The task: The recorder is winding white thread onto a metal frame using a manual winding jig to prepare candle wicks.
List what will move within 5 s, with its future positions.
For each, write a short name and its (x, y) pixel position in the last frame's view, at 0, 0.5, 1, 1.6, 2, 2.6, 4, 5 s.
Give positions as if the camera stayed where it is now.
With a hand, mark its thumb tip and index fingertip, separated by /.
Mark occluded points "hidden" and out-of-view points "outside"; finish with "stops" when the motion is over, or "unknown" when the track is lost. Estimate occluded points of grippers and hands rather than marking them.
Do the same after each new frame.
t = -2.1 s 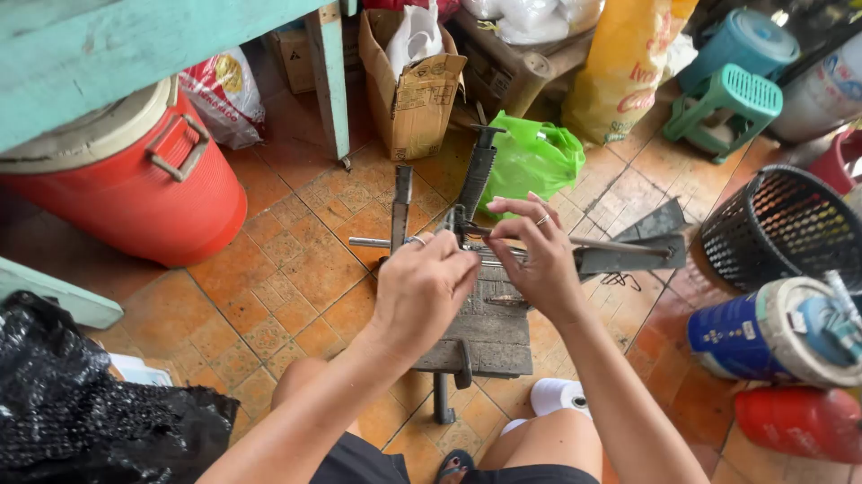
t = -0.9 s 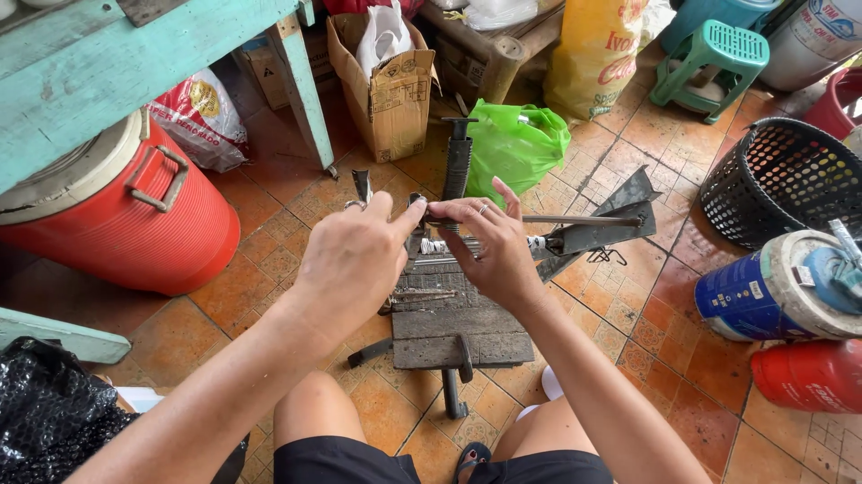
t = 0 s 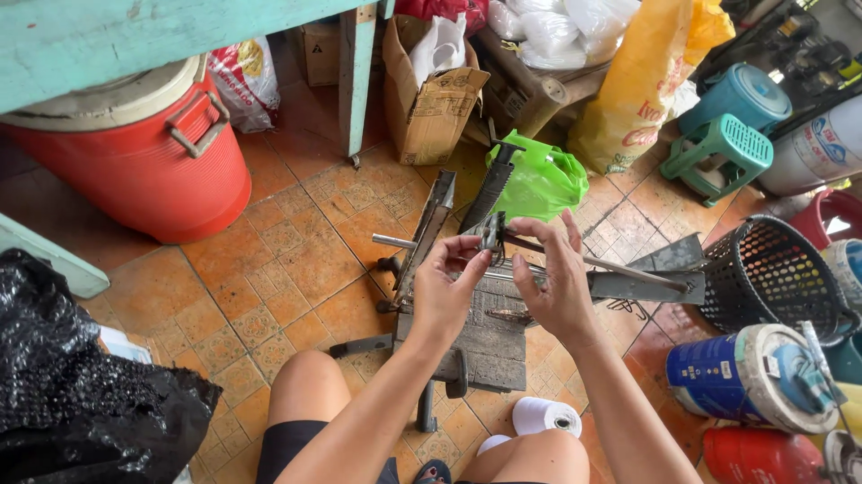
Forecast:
left hand: (491, 256)/(481, 246) (490, 258)/(477, 249) (480, 251)/(476, 251) (500, 296)/(494, 298) (506, 303)/(500, 302) (508, 285)/(508, 275) (490, 273)/(486, 273) (460, 234)/(462, 236)
right hand: (513, 255)/(513, 224) (501, 262)/(502, 209) (493, 274)/(497, 219) (496, 269)/(499, 217) (495, 274)/(499, 221) (532, 245)/(539, 234) (512, 243)/(512, 235) (515, 242)/(516, 236)

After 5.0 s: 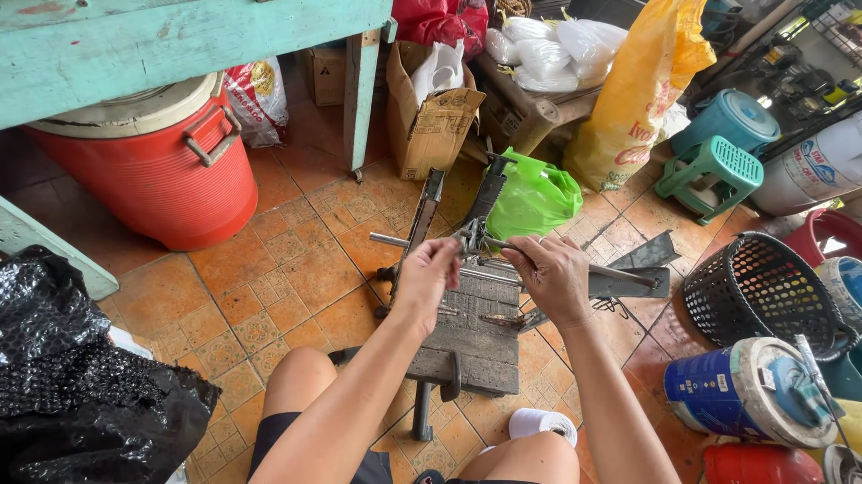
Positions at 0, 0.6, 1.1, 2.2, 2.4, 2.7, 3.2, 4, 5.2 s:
left hand: (456, 243)/(458, 245) (461, 228)/(470, 223) (454, 238)/(460, 232) (462, 255)/(471, 255) (464, 230)/(468, 228) (463, 250)/(465, 246) (459, 242)/(467, 244) (461, 241)/(461, 239) (461, 245)/(470, 250)
right hand: (506, 249)/(507, 244) (505, 251)/(509, 247) (507, 251)/(509, 250) (510, 253)/(514, 254) (509, 254)/(514, 254) (509, 253)/(514, 255) (507, 256)/(512, 259) (512, 259)/(516, 261) (513, 265)/(518, 270)

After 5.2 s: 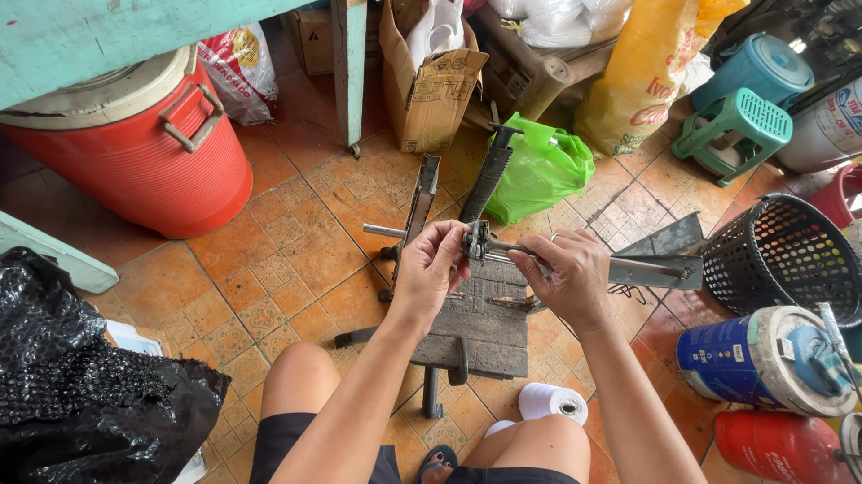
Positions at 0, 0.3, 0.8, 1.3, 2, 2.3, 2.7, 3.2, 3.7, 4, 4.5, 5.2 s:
white thread cone: (500, 428) (500, 428) (500, 428) (500, 428) (500, 428) (500, 428) (500, 428) (500, 428) (500, 428) (510, 426) (525, 427) (632, 390)
left hand: (460, 228)/(470, 232) (459, 235)/(467, 231) (463, 242)/(466, 230) (460, 229)/(467, 207) (458, 236)/(458, 208) (443, 221)/(439, 198) (420, 253)/(428, 232) (432, 309)/(442, 302) (520, 360)/(533, 354) (513, 347)/(521, 335) (494, 363)/(497, 349) (541, 408)/(535, 373)
right hand: (517, 247)/(523, 252) (517, 253)/(522, 258) (515, 246)/(519, 250) (512, 233)/(517, 207) (665, 272)/(693, 252) (673, 272)/(688, 249) (657, 262)/(673, 252) (654, 394)/(665, 385) (529, 451)/(539, 441) (511, 441)/(516, 436) (533, 434)/(548, 424) (656, 451)/(708, 428)

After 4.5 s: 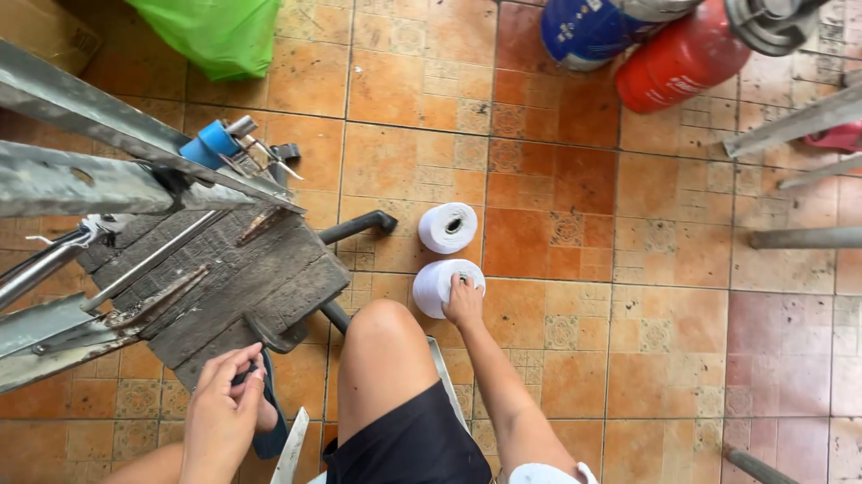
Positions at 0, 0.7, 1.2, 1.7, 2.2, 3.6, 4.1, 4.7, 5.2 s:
white thread cone: (447, 288) (367, 338) (219, 464) (289, 432) (296, 466) (315, 366) stops
white thread cone: (447, 227) (447, 227) (447, 227) (447, 227) (447, 227) (447, 227) (447, 227) (421, 242) (399, 264)
left hand: (257, 380)/(258, 353) (264, 474)/(252, 411) outside (251, 481)/(237, 438) outside/(218, 453) (348, 309)/(364, 315) (277, 343)/(304, 347) (272, 369)/(293, 361) (264, 387)/(288, 377)
right hand: (448, 299)/(456, 278) outside/(370, 475) outside outside (373, 340)/(350, 363) (359, 344)/(373, 372) (432, 263)/(438, 251) (398, 263)/(431, 240) (394, 285)/(409, 273)

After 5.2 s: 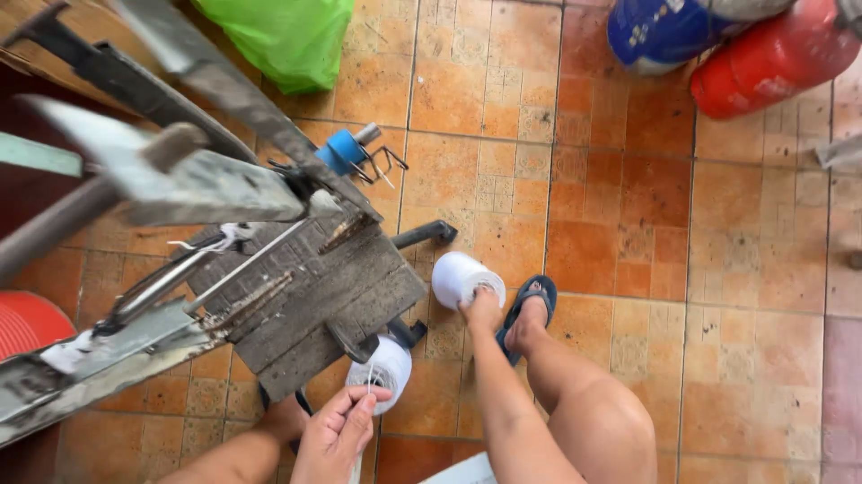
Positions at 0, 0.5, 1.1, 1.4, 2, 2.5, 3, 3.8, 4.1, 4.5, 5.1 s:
white thread cone: (466, 282) (476, 356) (425, 472) (412, 473) (371, 475) (411, 460) (439, 360) (432, 356) (438, 391) stops
left hand: (368, 407)/(389, 398) (351, 421)/(368, 412) outside/(364, 456) outside/(369, 461) outside (365, 457)/(375, 450) (369, 432)/(380, 429) (328, 449)/(345, 445) outside outside outside
right hand: (462, 304)/(476, 292) (516, 359)/(500, 326) (513, 408)/(505, 385) (513, 420)/(498, 415) (476, 408)/(476, 429) (444, 411)/(472, 398) (460, 376)/(459, 350) (444, 387)/(440, 345) (443, 388)/(427, 357) (352, 472)/(320, 438) outside/(322, 482)

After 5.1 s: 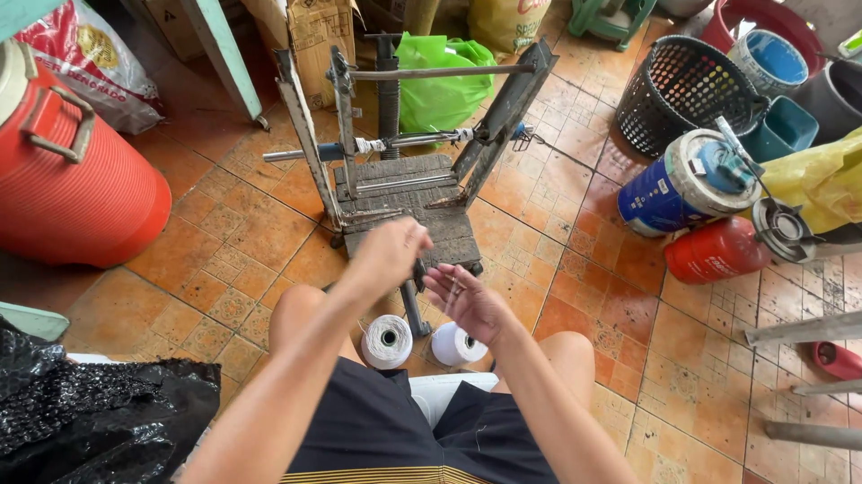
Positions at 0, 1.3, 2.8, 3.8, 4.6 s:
left hand: (422, 231)/(422, 253) (435, 275)/(438, 295) (432, 286)/(426, 311) (423, 237)/(426, 238) (403, 177)/(406, 178)
right hand: (457, 264)/(444, 265) (438, 257)/(424, 248) (454, 269)/(436, 257) (422, 248)/(411, 257) (426, 209)/(426, 206)

